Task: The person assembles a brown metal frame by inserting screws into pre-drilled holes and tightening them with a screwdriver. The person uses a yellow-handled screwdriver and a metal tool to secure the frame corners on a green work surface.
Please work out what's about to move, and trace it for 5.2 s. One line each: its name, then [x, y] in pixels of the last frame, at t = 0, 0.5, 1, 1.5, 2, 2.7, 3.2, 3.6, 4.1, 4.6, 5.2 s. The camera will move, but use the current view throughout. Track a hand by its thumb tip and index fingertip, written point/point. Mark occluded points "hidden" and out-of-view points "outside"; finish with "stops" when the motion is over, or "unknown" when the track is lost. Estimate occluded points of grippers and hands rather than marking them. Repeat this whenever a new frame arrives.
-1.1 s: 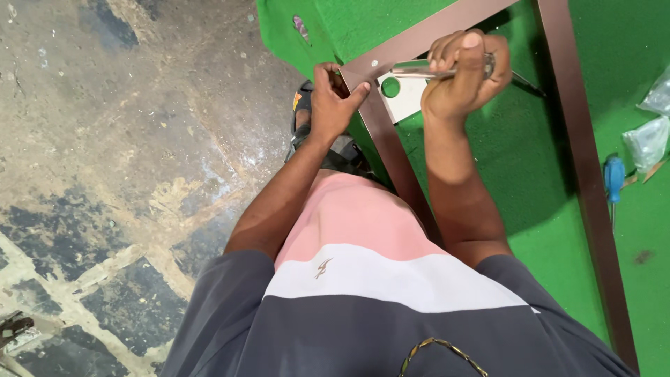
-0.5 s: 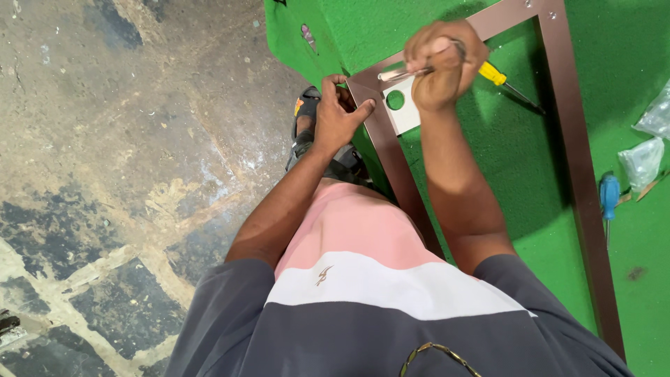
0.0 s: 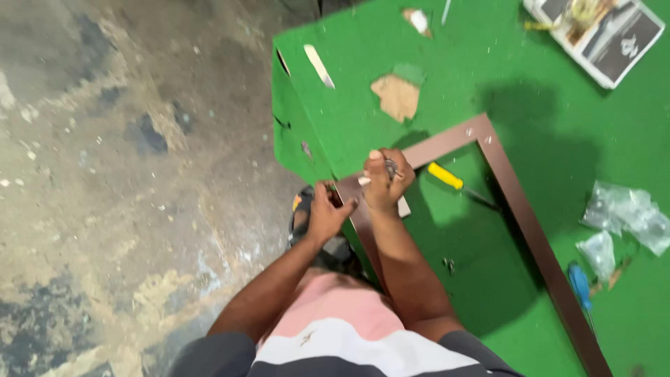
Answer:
silver metal hand driver tool: [381, 173] [374, 162] [375, 162] [377, 167] [398, 161] [399, 166] [394, 165] [371, 183] [380, 169] [396, 175] [386, 188]
left hand: [353, 200]/[332, 187] [350, 176]/[335, 188] [348, 175]/[334, 192] [352, 175]/[334, 188] [243, 236]/[229, 234] [240, 227]/[228, 219] [266, 204]/[247, 186] [387, 194]/[381, 177] [380, 181]/[382, 173] [384, 190]/[397, 181] [367, 213]/[385, 204]
right hand: [374, 153]/[372, 158] [360, 152]/[363, 158] [367, 162]/[368, 164] [368, 152]/[368, 158] [388, 152]/[382, 157] [396, 166]/[379, 173] [385, 158]/[374, 145] [364, 180]/[357, 188] [373, 154]/[366, 154] [382, 155]/[378, 156] [372, 172]/[378, 169]

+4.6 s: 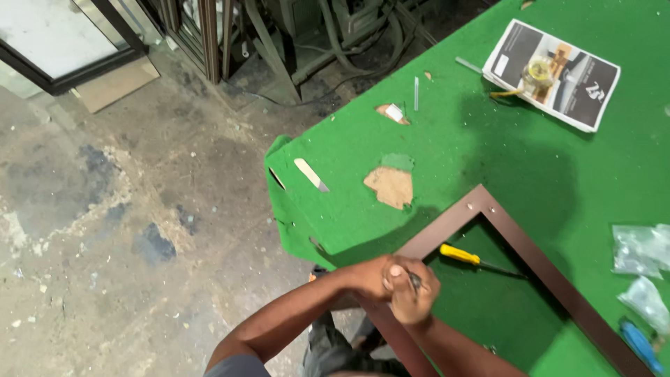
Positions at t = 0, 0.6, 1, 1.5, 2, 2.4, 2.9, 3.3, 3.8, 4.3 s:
silver metal hand driver tool: [411, 281] [405, 299] [405, 288] [406, 298] [414, 285] [407, 275] [435, 316] [416, 326] [392, 328] [391, 346]
left hand: [402, 292]/[413, 279] [392, 327]/[408, 314] [404, 281]/[396, 275] [404, 306]/[411, 298] [411, 274]/[406, 269] [404, 290]/[415, 268] [378, 303]/[347, 275] [375, 308]/[346, 278] [374, 306]/[347, 277] [405, 342]/[392, 317]
right hand: [394, 270]/[390, 271] [387, 288]/[392, 283] [389, 279]/[400, 275] [385, 294]/[388, 298] [398, 306]/[402, 305] [389, 270]/[392, 272] [465, 306]/[465, 313] [437, 312]/[440, 323] [411, 331]/[403, 323] [379, 374]/[373, 371]

